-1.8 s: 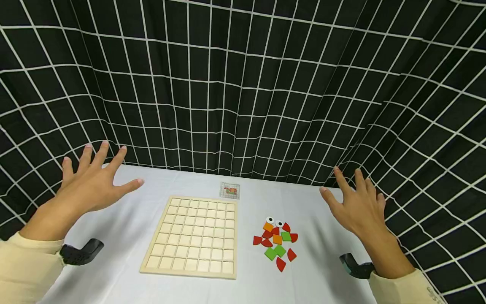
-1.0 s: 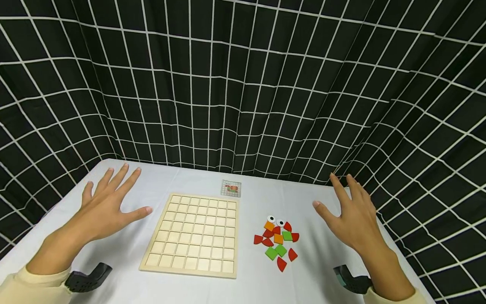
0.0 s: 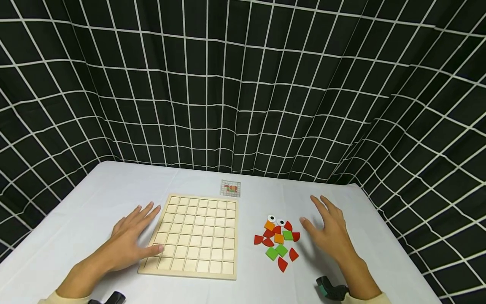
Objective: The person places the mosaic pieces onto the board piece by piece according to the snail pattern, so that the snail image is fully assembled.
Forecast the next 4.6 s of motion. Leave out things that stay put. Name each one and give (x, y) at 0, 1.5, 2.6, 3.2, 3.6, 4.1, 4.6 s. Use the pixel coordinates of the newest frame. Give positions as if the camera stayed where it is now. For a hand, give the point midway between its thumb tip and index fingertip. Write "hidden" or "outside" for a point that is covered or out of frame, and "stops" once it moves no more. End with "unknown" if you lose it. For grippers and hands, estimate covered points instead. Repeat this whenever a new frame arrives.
red quarter-circle tile: (289, 226) (289, 226) (288, 224) (292, 222) (292, 221) (295, 221) (296, 220)
right hand: (312, 208) (296, 221) stops

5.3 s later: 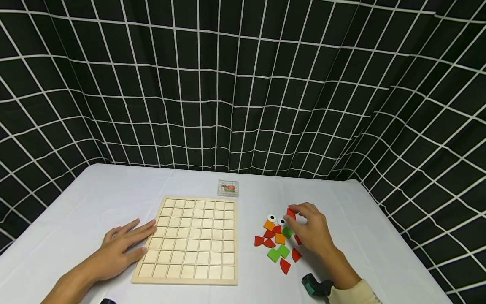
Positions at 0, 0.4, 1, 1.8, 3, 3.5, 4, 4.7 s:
red quarter-circle tile: (291, 214) (275, 213) (247, 208) (223, 213) (217, 223) stops
right hand: (291, 213) (275, 213) (247, 207) (222, 211) (217, 223) (220, 221) (226, 216) (283, 213)

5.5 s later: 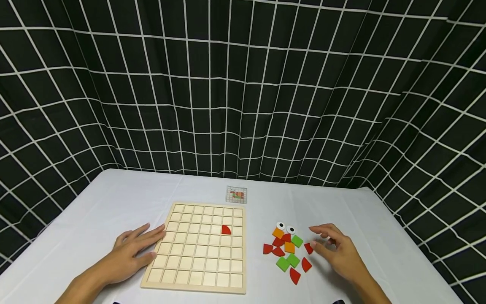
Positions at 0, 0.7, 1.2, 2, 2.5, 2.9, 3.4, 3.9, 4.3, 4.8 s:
red quarter-circle tile: (309, 248) (310, 247) (312, 245) (273, 239) (245, 236) (234, 235) (224, 246) (226, 243) (225, 241) (224, 239)
right hand: (315, 237) (311, 249) (312, 247) (275, 242) (247, 239) (236, 238) (229, 241) stops

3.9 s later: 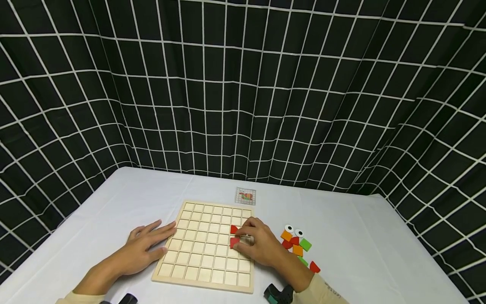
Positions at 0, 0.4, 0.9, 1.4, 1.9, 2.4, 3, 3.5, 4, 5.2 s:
orange square tile: (286, 236) (286, 236) (286, 236) (286, 236) (286, 236) (286, 236) (289, 233) (289, 233) (287, 233) (272, 214)
right hand: (239, 243) (239, 242) (239, 240) (250, 227) (282, 221) (291, 231) (295, 234) (294, 235) (292, 235) (275, 216)

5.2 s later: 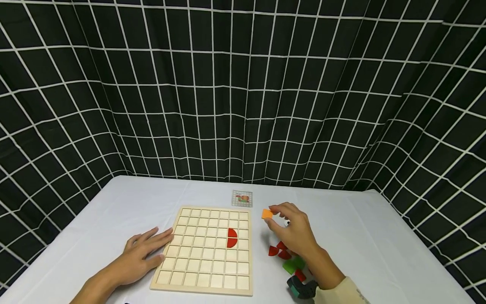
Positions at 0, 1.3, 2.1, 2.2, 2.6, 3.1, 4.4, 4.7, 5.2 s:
orange square tile: (267, 215) (222, 221) (222, 231) stops
right hand: (271, 216) (227, 223) (226, 230) (226, 231) (226, 232) (226, 231) (290, 213) (303, 221) (305, 236)

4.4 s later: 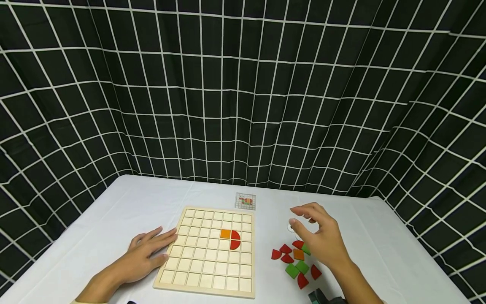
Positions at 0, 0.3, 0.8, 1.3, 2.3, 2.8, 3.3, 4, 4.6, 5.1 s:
orange square tile: (298, 254) (298, 254) (298, 254) (298, 254) (298, 253) (301, 252) (296, 244) (267, 231) (237, 222) (224, 233)
right hand: (295, 216) (308, 225) (309, 240) (307, 253) (303, 255) (305, 254) (299, 245) (271, 232) (241, 224) (227, 234)

